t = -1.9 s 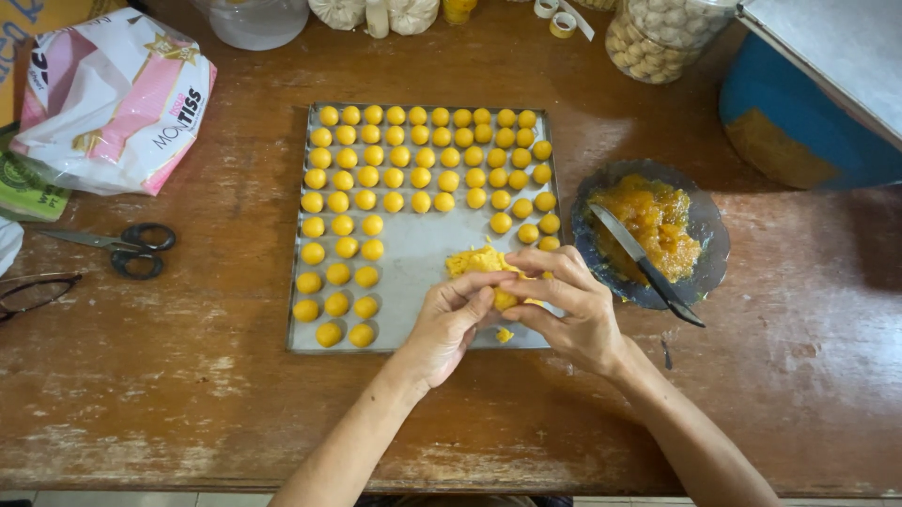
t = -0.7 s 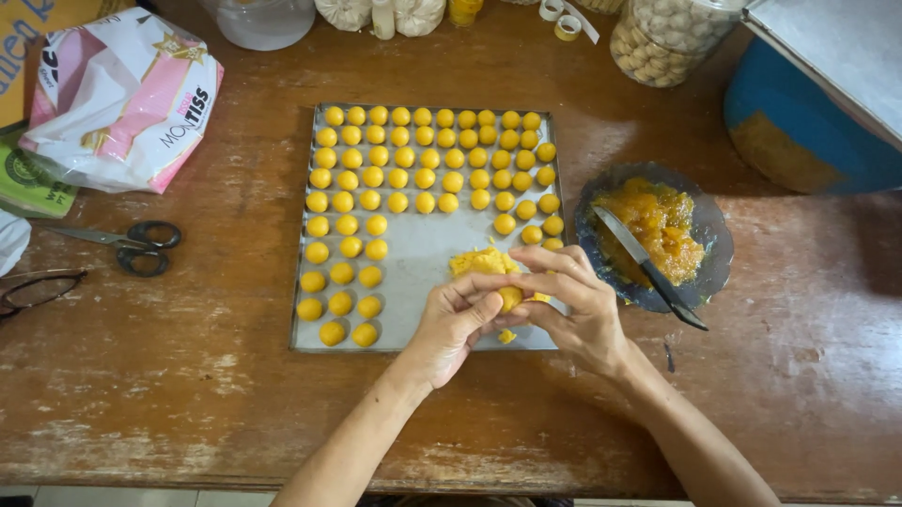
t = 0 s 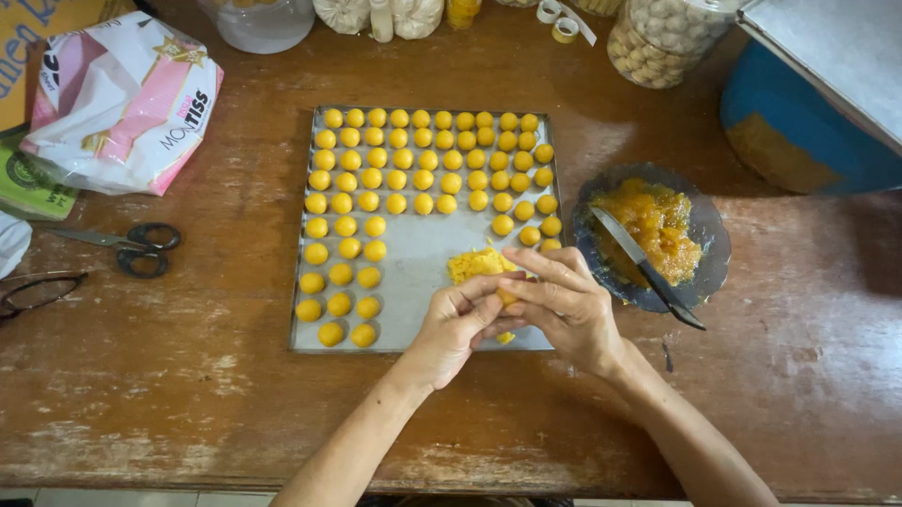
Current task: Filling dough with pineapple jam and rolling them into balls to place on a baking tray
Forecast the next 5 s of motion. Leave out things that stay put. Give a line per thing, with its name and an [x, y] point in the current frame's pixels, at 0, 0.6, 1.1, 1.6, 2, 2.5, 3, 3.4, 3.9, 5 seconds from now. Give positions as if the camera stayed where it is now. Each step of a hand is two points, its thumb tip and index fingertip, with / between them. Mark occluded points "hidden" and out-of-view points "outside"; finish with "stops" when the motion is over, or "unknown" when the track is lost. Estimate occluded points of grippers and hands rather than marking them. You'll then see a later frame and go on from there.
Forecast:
yellow dough ball: [507, 294] [476, 301] [447, 307] [464, 312] [478, 315] [506, 293] [510, 298] stops
left hand: [503, 295]/[521, 277] [433, 261]/[507, 242] [381, 247]/[455, 216] [420, 255]/[498, 242] [432, 252]/[508, 240] [497, 298]/[508, 267] [505, 304]/[517, 286] [506, 301]/[520, 286] [502, 306]/[513, 290] [503, 292]/[519, 276]
right hand: [507, 305]/[502, 282] [454, 404]/[435, 329] [468, 381]/[448, 314] [458, 387]/[443, 325] [476, 333]/[466, 292] [499, 326]/[511, 270] [512, 314]/[511, 295] [516, 314]/[513, 291] [513, 319]/[509, 287] [502, 323]/[504, 265]

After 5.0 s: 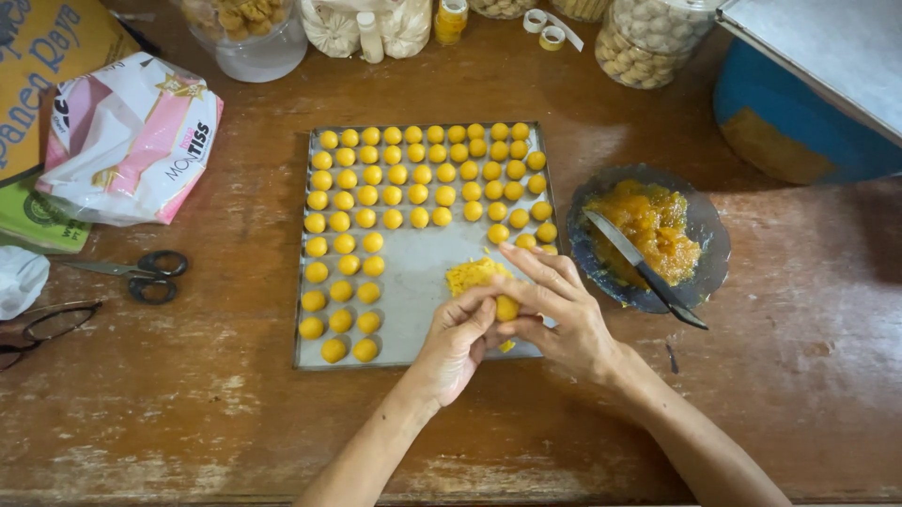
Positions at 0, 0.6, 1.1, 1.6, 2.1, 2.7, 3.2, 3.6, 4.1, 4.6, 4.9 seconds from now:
left hand: [496, 300]/[512, 283] [494, 303]/[511, 286] [481, 294]/[510, 284] [419, 268]/[478, 239] [426, 272]/[505, 254] [421, 269]/[494, 252] [411, 267]/[475, 244] [488, 304]/[511, 285] [479, 289]/[517, 289] [479, 291]/[516, 286] [492, 302]/[518, 295]
right hand: [495, 331]/[492, 274] [499, 322]/[500, 278] [498, 320]/[496, 276] [460, 427]/[430, 356] [457, 411]/[437, 338] [458, 418]/[432, 341] [484, 380]/[449, 332] [491, 323]/[494, 283] [489, 329]/[494, 287] stops

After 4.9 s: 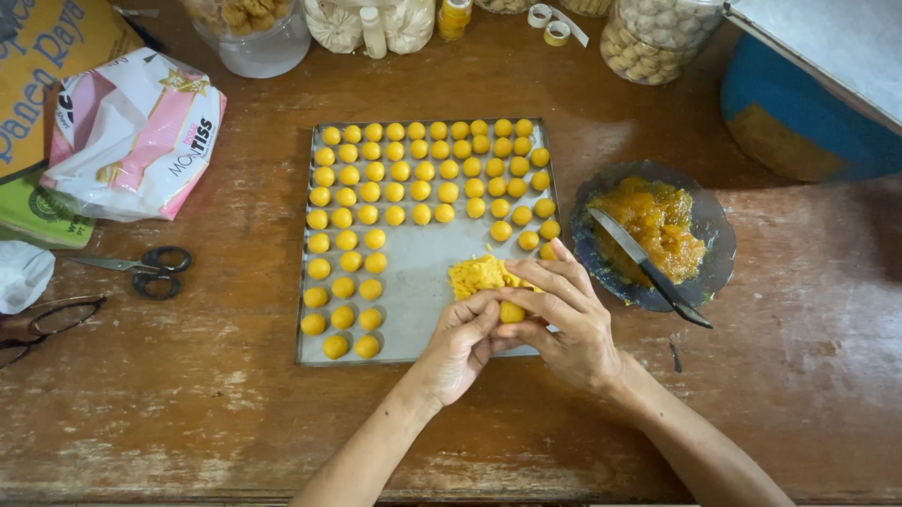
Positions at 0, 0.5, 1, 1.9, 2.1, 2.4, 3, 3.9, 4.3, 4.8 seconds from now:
yellow dough ball: [512, 311] [485, 322] [456, 334] [510, 308] [509, 313] [510, 312] [507, 314] [488, 312] [479, 310] [460, 326]
left hand: [494, 300]/[521, 292] [431, 271]/[500, 249] [407, 263]/[477, 237] [500, 303]/[521, 294] [499, 303]/[513, 313] [484, 289]/[522, 289] [486, 295]/[519, 292] [407, 265]/[471, 244] [475, 292]/[510, 277] [415, 270]/[488, 252]
right hand: [498, 328]/[500, 290] [466, 424]/[432, 351] [478, 407]/[458, 343] [496, 323]/[499, 282] [490, 340]/[496, 286] [495, 328]/[501, 290] [493, 332]/[496, 291] [471, 411]/[436, 354] [478, 325]/[482, 286] [451, 410]/[434, 348]

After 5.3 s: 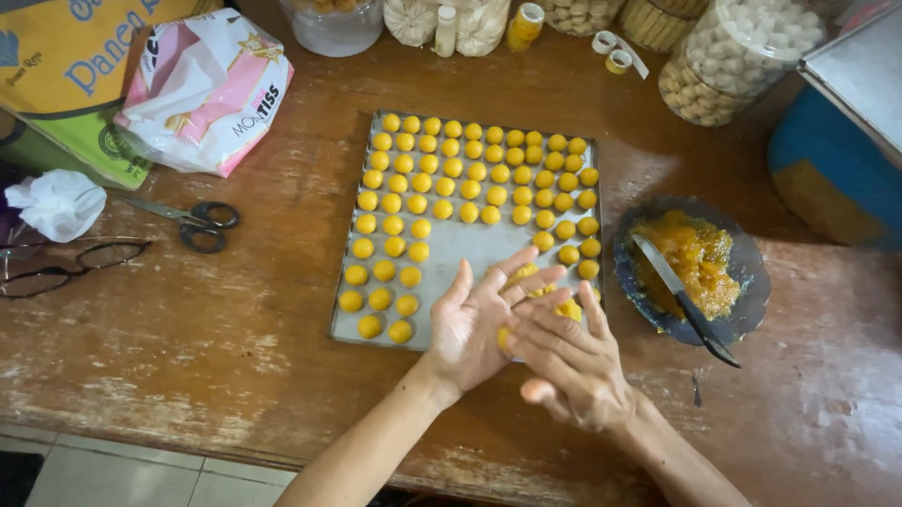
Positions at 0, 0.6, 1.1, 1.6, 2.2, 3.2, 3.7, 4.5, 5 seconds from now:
yellow dough ball: [505, 338] [540, 312] [573, 253] [446, 233] stops
left hand: [466, 258]/[537, 250] [530, 302]/[560, 293] [549, 321]/[583, 338] [553, 357]/[591, 377] [551, 358]/[591, 374] [483, 262]/[508, 236] [523, 287]/[530, 255] [540, 294]/[541, 270] [510, 270]/[520, 250]
right hand: [525, 394]/[504, 340] [528, 327]/[542, 287] [559, 266]/[569, 236] [456, 236]/[432, 227] [463, 230]/[430, 229] [529, 284]/[521, 267] [540, 283]/[536, 261] [540, 301]/[537, 287] [547, 300]/[548, 278]

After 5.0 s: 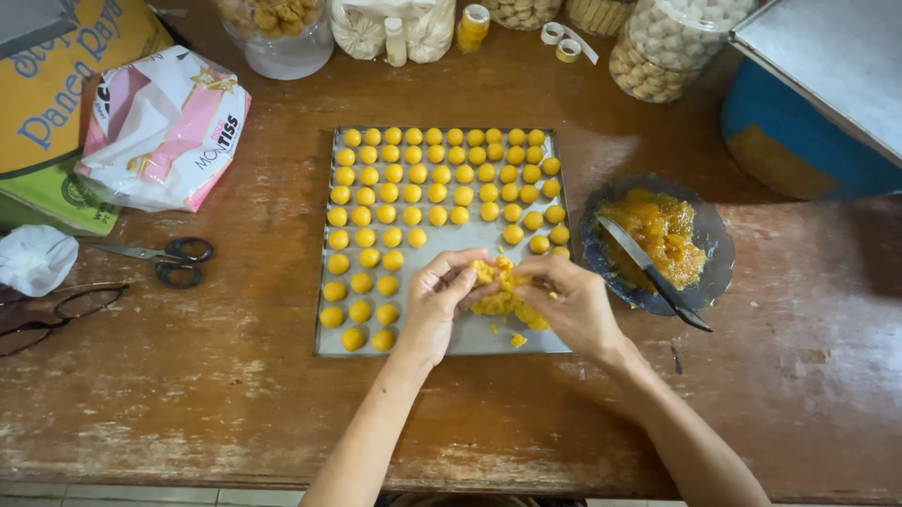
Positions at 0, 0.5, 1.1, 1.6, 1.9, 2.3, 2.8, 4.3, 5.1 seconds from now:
small piece of yellow dough: [486, 272] [486, 277] [504, 285] [479, 268] [493, 279] [505, 289] stops
left hand: [478, 268]/[486, 247] [494, 275]/[497, 258] [503, 289]/[510, 264] [482, 274]/[487, 249] [492, 276]/[500, 258] [508, 296]/[521, 252] [503, 289]/[511, 249] [498, 290]/[510, 255] [495, 288]/[514, 257]
right hand: [516, 291]/[514, 271] [536, 278]/[524, 263] [510, 295]/[507, 277] [519, 291]/[521, 278] [513, 293]/[512, 280] [514, 292]/[508, 286] [507, 287]/[499, 275] stops

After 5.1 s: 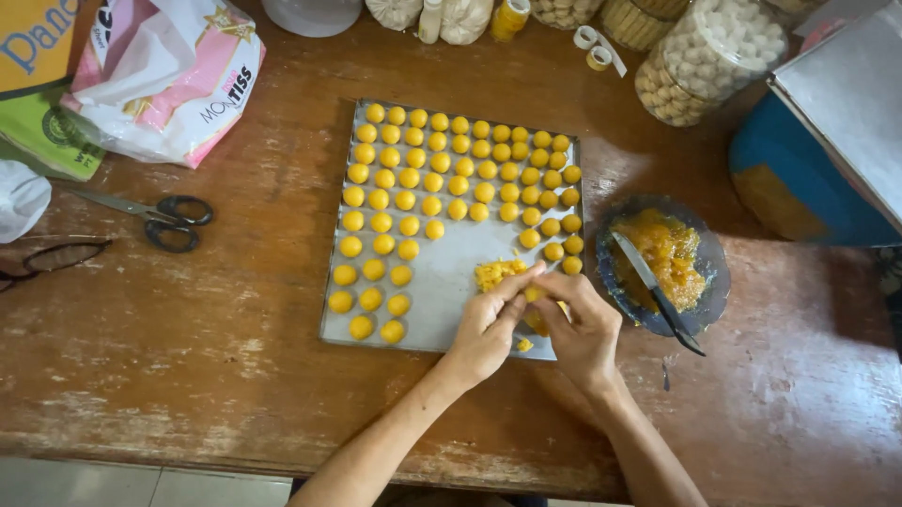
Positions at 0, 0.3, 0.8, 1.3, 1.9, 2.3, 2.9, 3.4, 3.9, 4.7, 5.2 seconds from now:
small piece of yellow dough: [533, 293] [536, 288] [542, 280] [553, 294] [541, 301] [539, 298] stops
black-handled knife: [655, 290] [655, 290] [655, 290] [655, 290] [655, 290] [655, 290] [656, 290] [677, 281] [657, 276] [668, 292] [658, 294]
left hand: [523, 292]/[545, 264] [519, 291]/[539, 255] [539, 274]/[557, 243] [555, 286]/[572, 248] [533, 296]/[557, 272] [534, 298]/[549, 274] [526, 300]/[540, 277] stops
right hand: [533, 292]/[534, 281] [531, 287]/[525, 284] [553, 277]/[545, 268] [553, 287]/[557, 276] [546, 294]/[547, 289] [551, 291]/[543, 286] [658, 313]/[666, 289] [702, 314]/[698, 280] [679, 298]/[679, 288] [694, 313]/[688, 291] [676, 319]/[678, 288]

